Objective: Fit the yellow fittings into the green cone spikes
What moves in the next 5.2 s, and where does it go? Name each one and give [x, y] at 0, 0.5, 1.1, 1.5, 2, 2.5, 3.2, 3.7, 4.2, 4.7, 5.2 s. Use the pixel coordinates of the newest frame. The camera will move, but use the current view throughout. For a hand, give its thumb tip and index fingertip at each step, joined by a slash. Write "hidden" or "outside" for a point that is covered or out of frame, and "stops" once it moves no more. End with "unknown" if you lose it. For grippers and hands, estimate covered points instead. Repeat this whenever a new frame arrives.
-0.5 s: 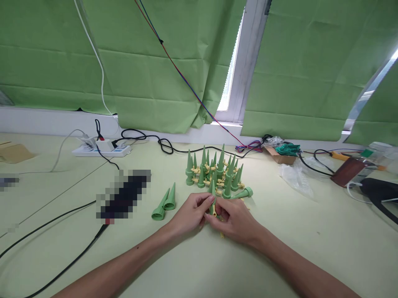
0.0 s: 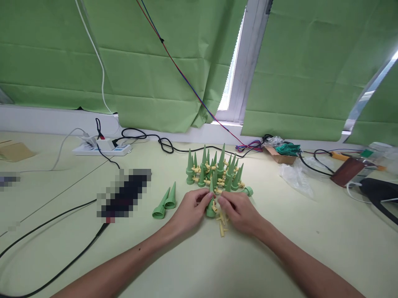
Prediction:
green cone spike: [211, 202] [209, 192] [207, 191] [207, 190] [207, 190] [207, 190] hidden hidden [206, 193] [208, 197] [209, 200]
left hand: [215, 192]/[208, 206] [211, 193]/[206, 201] [211, 192]/[205, 201] [219, 211]/[213, 222] [221, 211]/[214, 220] [215, 204]/[217, 207] [212, 198]/[216, 200] [210, 196]/[213, 199] [210, 198]/[208, 190] [210, 204]/[212, 204] [215, 200]/[220, 200]
right hand: [219, 198]/[230, 211] [225, 199]/[227, 205] [228, 207]/[232, 212] [231, 205]/[232, 211] [220, 198]/[221, 204] [221, 193]/[220, 199] [221, 193]/[220, 198] [223, 191]/[222, 195] [224, 188]/[224, 192] stops

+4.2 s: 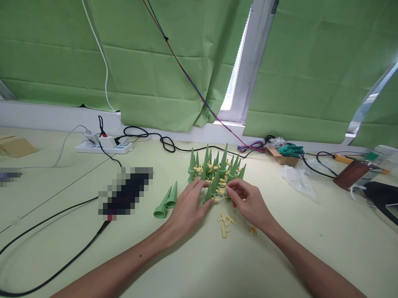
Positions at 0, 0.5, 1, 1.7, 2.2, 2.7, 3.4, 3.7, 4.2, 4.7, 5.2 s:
green cone spike: [209, 193] [210, 197] [212, 200] [206, 197] [205, 197] [206, 197] [208, 197] stops
yellow valve fitting: [217, 199] [216, 201] [220, 199] [221, 192] stops
left hand: [212, 198]/[210, 190] [212, 204]/[214, 204] [218, 200]/[223, 201] [214, 197]/[218, 195] [214, 197]/[217, 196] [214, 197]/[218, 196] stops
right hand: [227, 189]/[227, 192] [226, 190]/[225, 192] [228, 188]/[226, 190] [230, 191]/[229, 195] [228, 193]/[226, 195] [227, 194]/[224, 194] [225, 195]/[222, 194] [225, 194]/[221, 194] [224, 193]/[222, 199] [224, 192]/[231, 208] [223, 196]/[221, 199]

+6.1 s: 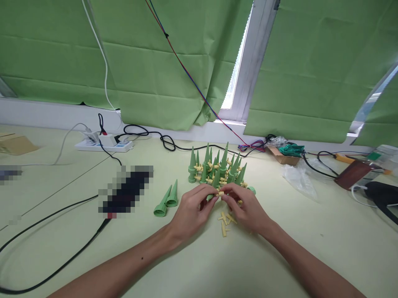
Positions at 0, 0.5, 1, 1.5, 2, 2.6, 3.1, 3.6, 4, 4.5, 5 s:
right hand: [223, 195]/[220, 195] [224, 193]/[232, 207] [224, 195]/[220, 196] [225, 193]/[231, 206] [224, 195]/[220, 195] [224, 194]/[226, 203] [224, 193]/[226, 203] [224, 196]/[222, 198] [224, 197]/[223, 201] [225, 197]/[225, 203] [224, 197]/[226, 204]

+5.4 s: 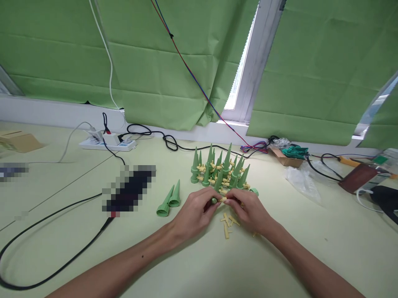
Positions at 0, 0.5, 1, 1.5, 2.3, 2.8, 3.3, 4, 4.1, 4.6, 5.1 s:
green cone spike: [214, 200] [214, 201] [213, 199] [212, 196] [213, 199] [209, 195] [202, 191] stops
yellow valve fitting: [223, 199] [222, 200] [222, 199] [221, 197] [222, 199] [220, 195] [207, 192] [208, 189] stops
left hand: [218, 202]/[222, 203] [217, 202]/[222, 204] [217, 201]/[221, 201] [218, 198]/[223, 196] [216, 200]/[223, 201] [214, 198]/[218, 198] [202, 195]/[205, 195] [197, 195]/[205, 184] [194, 192]/[202, 182] [182, 188]/[182, 187] [174, 195]/[183, 189]
right hand: [227, 199]/[228, 206] [226, 199]/[226, 206] [226, 198]/[226, 204] [225, 198]/[226, 203] [224, 198]/[223, 202] [223, 197]/[222, 197] [223, 198]/[224, 207] stops

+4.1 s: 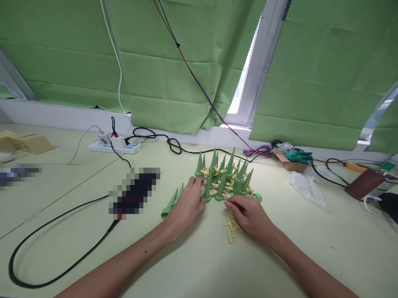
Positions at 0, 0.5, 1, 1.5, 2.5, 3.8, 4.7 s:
green cone spike: [180, 195] hidden hidden hidden [221, 195] [222, 197] [223, 198]
green cone spike: [169, 206] [167, 207] [165, 208] [162, 209] [178, 205] stops
left hand: [199, 195]/[206, 186] [186, 191]/[187, 189] [179, 198]/[188, 191] [181, 196]/[190, 189] [222, 201]/[222, 193] [227, 199]/[216, 209] [225, 202]/[215, 210]
right hand: [229, 202]/[229, 211] [227, 202]/[228, 211] [227, 203]/[227, 212] [226, 203]/[228, 213] [230, 201]/[235, 213] [248, 190]/[252, 202] [261, 200]/[255, 202]

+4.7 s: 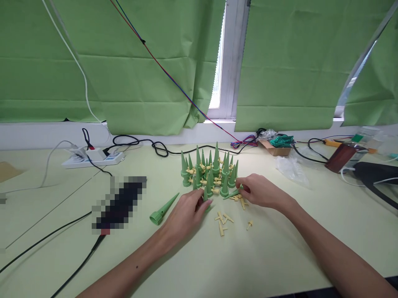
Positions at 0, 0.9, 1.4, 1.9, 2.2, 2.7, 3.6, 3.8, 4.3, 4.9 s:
yellow valve fitting: [240, 199] [240, 201] [231, 202] [221, 193] [222, 191] [219, 192] [216, 193] [216, 193] [213, 201] [212, 203]
left hand: [209, 200]/[201, 209] [211, 200]/[202, 211] [212, 201]/[202, 211] [208, 191]/[200, 203] [208, 189]/[210, 192] [212, 193]/[210, 200] [212, 191]/[212, 196] [213, 191]/[208, 201] [212, 192]/[204, 203] [213, 192]/[193, 204]
right hand: [245, 190]/[241, 194] [243, 202]/[253, 204] [232, 206]/[234, 207] [223, 197]/[223, 197] [225, 192]/[222, 191] [223, 194]/[219, 194] [223, 195]/[219, 196] [222, 196]/[219, 196] [220, 204]/[217, 206] [219, 205]/[215, 207]

